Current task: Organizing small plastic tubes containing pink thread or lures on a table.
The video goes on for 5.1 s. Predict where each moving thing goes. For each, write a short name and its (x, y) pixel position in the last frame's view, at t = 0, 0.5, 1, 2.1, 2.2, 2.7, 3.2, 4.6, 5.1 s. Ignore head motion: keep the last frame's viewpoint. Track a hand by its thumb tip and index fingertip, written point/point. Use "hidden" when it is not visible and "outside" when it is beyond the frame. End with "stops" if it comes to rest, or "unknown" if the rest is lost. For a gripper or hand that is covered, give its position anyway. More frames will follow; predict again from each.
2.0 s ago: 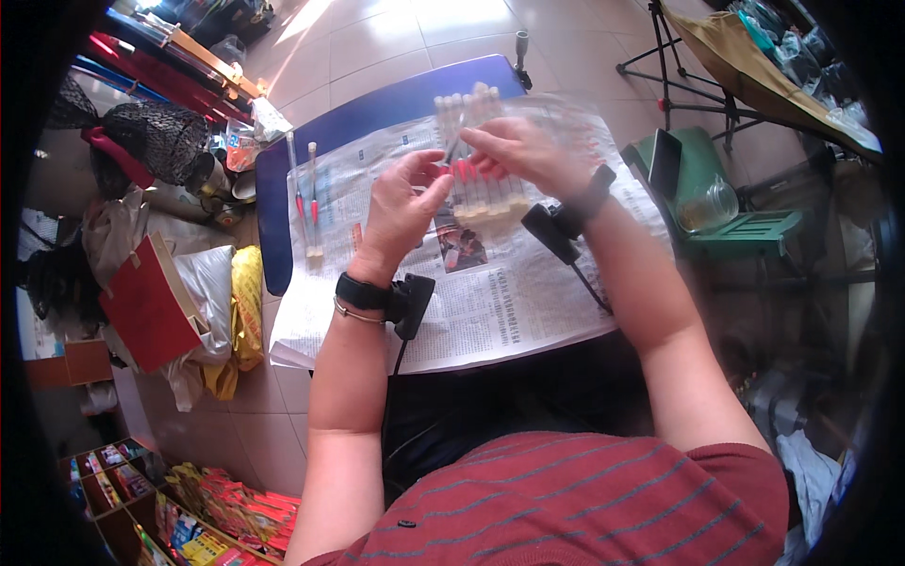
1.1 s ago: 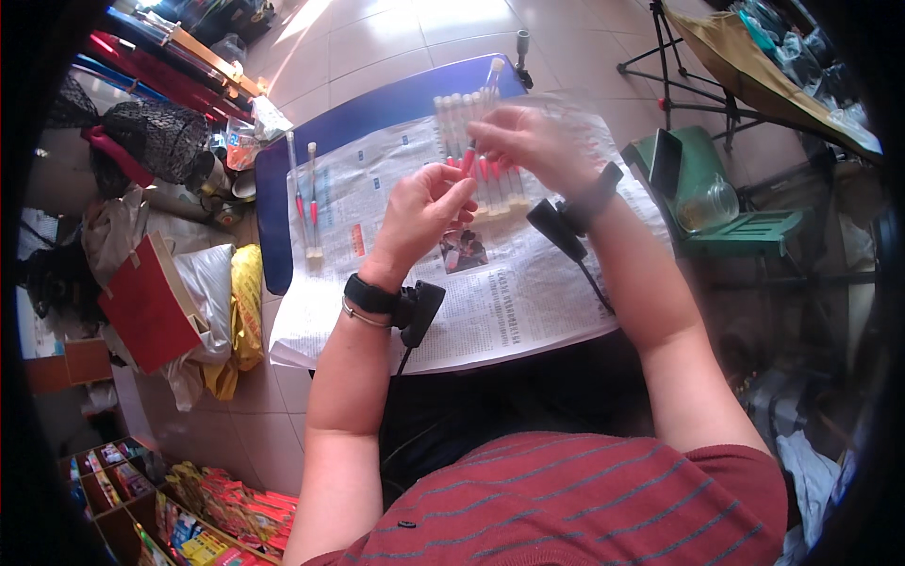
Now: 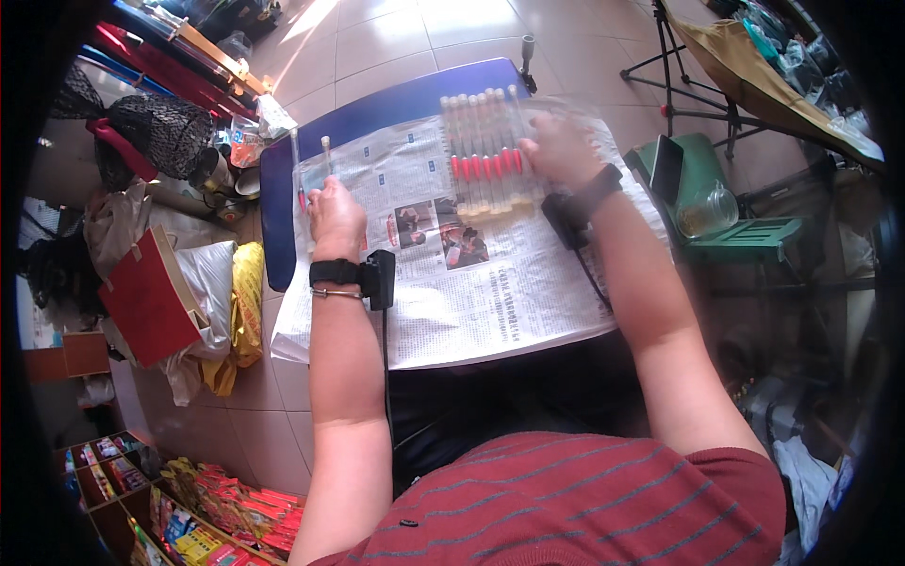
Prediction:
clear tube with pink float: (331, 181) (420, 163) (476, 167) (542, 155) (537, 153) (504, 160) (448, 176) hidden hidden
clear tube with pink float: (526, 153) (523, 158) (523, 158) (523, 158) (523, 158) (497, 163) (449, 176) hidden hidden
bunch of clear tubes with pink floats: (485, 164) (485, 164) (485, 164) (485, 164) (485, 164) (463, 169) (413, 184) (343, 194) (323, 281)
left hand: (344, 203)/(331, 189) (422, 181)/(403, 146) (469, 187)/(477, 166) (333, 203)/(318, 195) (337, 195)/(322, 182) (435, 184)/(412, 165) (396, 195)/(370, 191) (391, 174)/(363, 162) (297, 94)/(306, 56)
right hand: (522, 140)/(537, 132) (510, 130)/(519, 119) (477, 127)/(479, 141) (534, 132)/(547, 133) (534, 135)/(545, 132) (507, 152)/(510, 141) (467, 177)/(456, 153) (542, 210)/(532, 196) (732, 208)/(738, 180)

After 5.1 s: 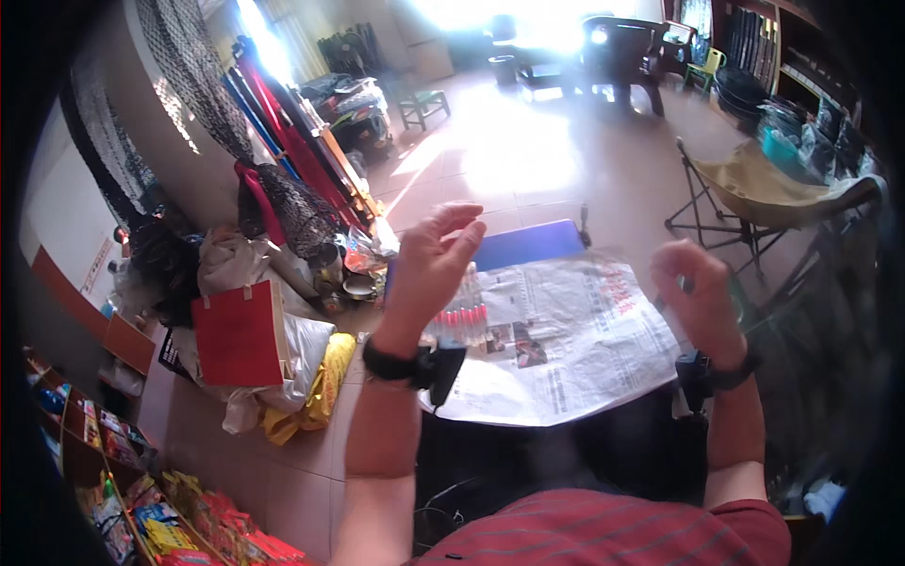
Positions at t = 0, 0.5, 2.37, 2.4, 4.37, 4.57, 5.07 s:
left hand: (481, 228)/(480, 212) (541, 503)/(578, 469) (361, 421)/(372, 382) (360, 419)/(371, 379) (383, 357)/(382, 309) (410, 343)/(410, 297) (409, 291)/(404, 247)

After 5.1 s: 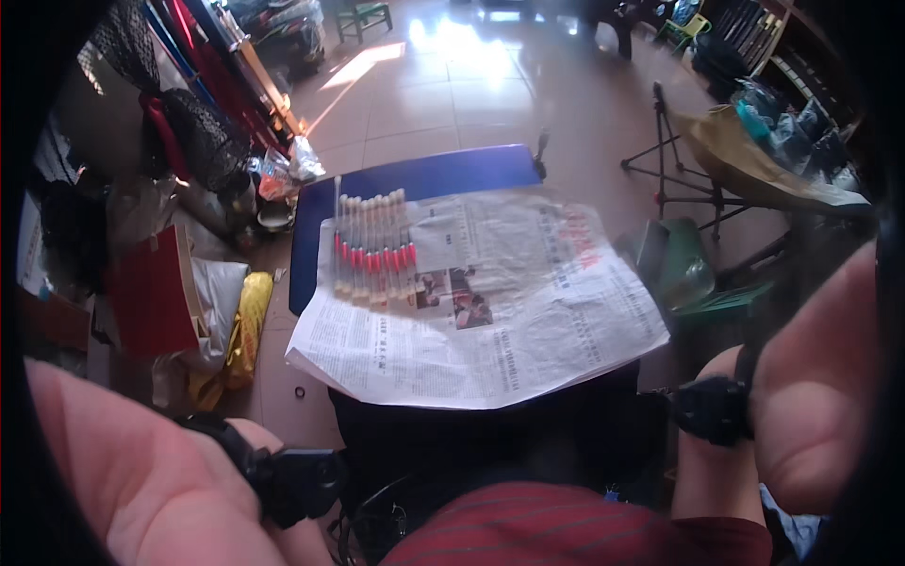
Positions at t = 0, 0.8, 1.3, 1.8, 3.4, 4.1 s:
clear tube with pink float: (412, 253) (405, 238) (459, 248) (494, 248) (498, 226) (501, 222)
clear tube with pink float: (403, 256) (403, 256) (403, 256) (403, 256) (394, 233) (400, 236)
left hand: (235, 347)/(205, 222) (427, 269)/(407, 263) (457, 272)/(448, 271) (492, 278)/(485, 281) (424, 254)/(414, 248) (406, 257)/(393, 252)

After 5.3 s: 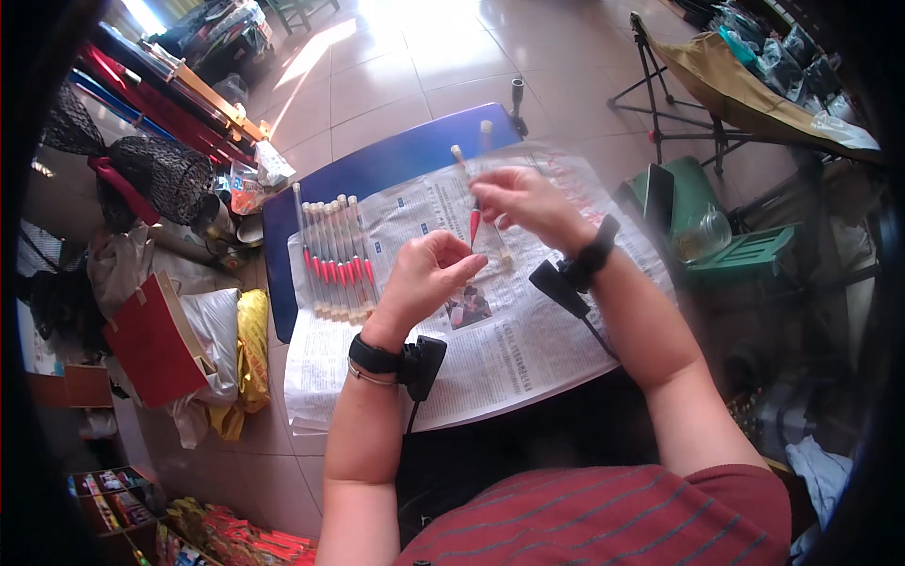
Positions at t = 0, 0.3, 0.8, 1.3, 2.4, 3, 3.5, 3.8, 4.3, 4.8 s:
clear tube with pink float: (475, 221) (461, 213) (462, 220) (507, 198) (444, 223) stops
clear tube with pink float: (368, 267) (368, 267) (368, 267) (368, 267) (376, 237) (467, 238) (477, 228) (479, 230) (471, 228) (461, 222)
left hand: (482, 261)/(470, 257) (482, 254)/(468, 253) (486, 257)/(468, 256) (395, 251)/(374, 241) (386, 255)/(373, 241) (472, 258)/(464, 237) (464, 254)/(473, 250) (470, 260)/(478, 252) (470, 257)/(477, 249) (471, 251)/(476, 247)
right hand: (475, 189)/(472, 193) (461, 225)/(455, 217) (465, 206)/(459, 218) (509, 205)/(519, 181) (496, 210)/(489, 198) (467, 194)/(473, 207) (472, 175)/(482, 197) (471, 178)/(486, 199) (467, 188)/(476, 210) (463, 221)/(462, 213)

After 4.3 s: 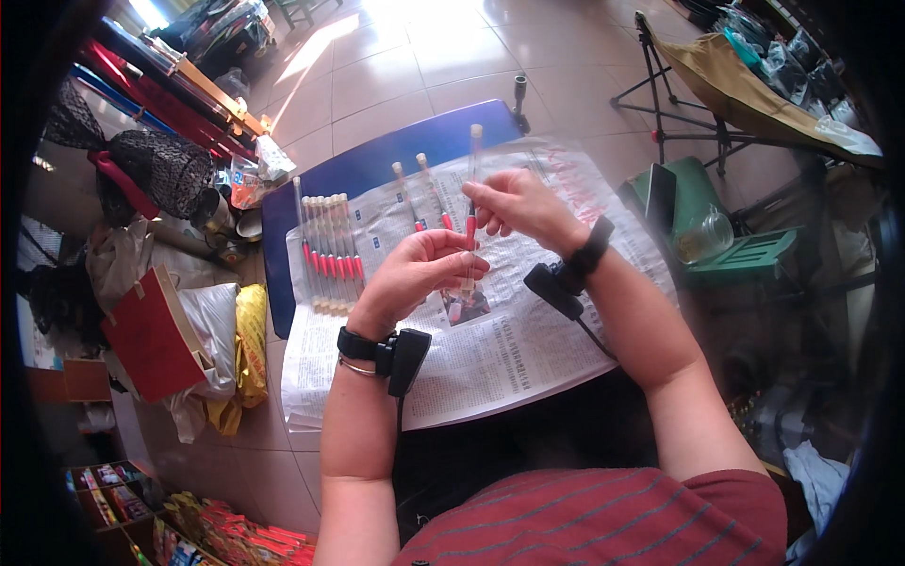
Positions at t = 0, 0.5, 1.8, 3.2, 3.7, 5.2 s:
clear tube with pink float: (471, 225) (461, 219) (451, 221) stops
clear tube with pink float: (358, 265) (358, 265) (427, 233) (466, 240) (460, 237) (458, 219)
clear tube with pink float: hidden hidden (348, 264) (348, 264) (348, 264) (341, 240)
left hand: (470, 254)/(477, 247) (471, 248)/(476, 244) (428, 244)/(412, 214) (473, 269)/(467, 253) (472, 264)/(466, 248) (361, 261)/(352, 244)
right hand: (468, 185)/(477, 207) (463, 218)/(462, 210) (464, 206)/(460, 206) (460, 187)/(463, 207) (457, 194)/(459, 212) (482, 207)/(469, 201)

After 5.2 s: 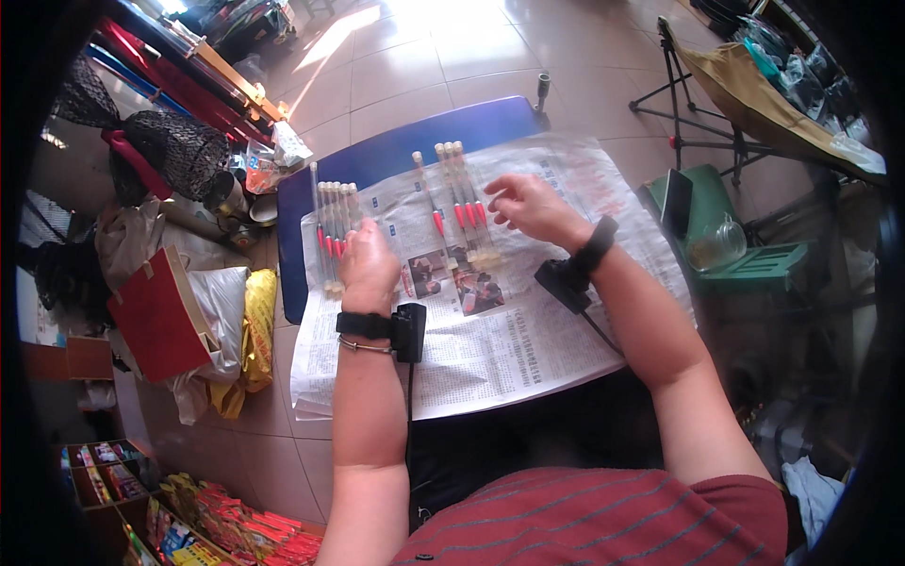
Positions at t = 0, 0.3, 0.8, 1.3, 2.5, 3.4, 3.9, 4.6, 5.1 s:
clear tube with pink float: (358, 226) (427, 226) (451, 218) (447, 242) (452, 242) (497, 196) (490, 200) stops
clear tube with pink float: hidden (359, 239) (359, 239) (359, 239) (359, 239) (359, 239) (354, 226) (447, 205) (458, 220)
left hand: (376, 249)/(367, 231) (422, 238)/(403, 206) (459, 222)/(451, 212) (409, 189)/(419, 197) (421, 188)/(423, 210) (386, 239)/(371, 230) (379, 242)/(371, 233) (455, 218)/(437, 196) (417, 186)/(418, 185)
right hand: (501, 200)/(488, 194) (494, 203)/(483, 199) (463, 252)/(468, 247) (467, 271)/(463, 267) (479, 274)/(472, 268) (500, 210)/(505, 206) (502, 205)/(508, 191) (470, 241)/(470, 234) (470, 253)/(460, 251)

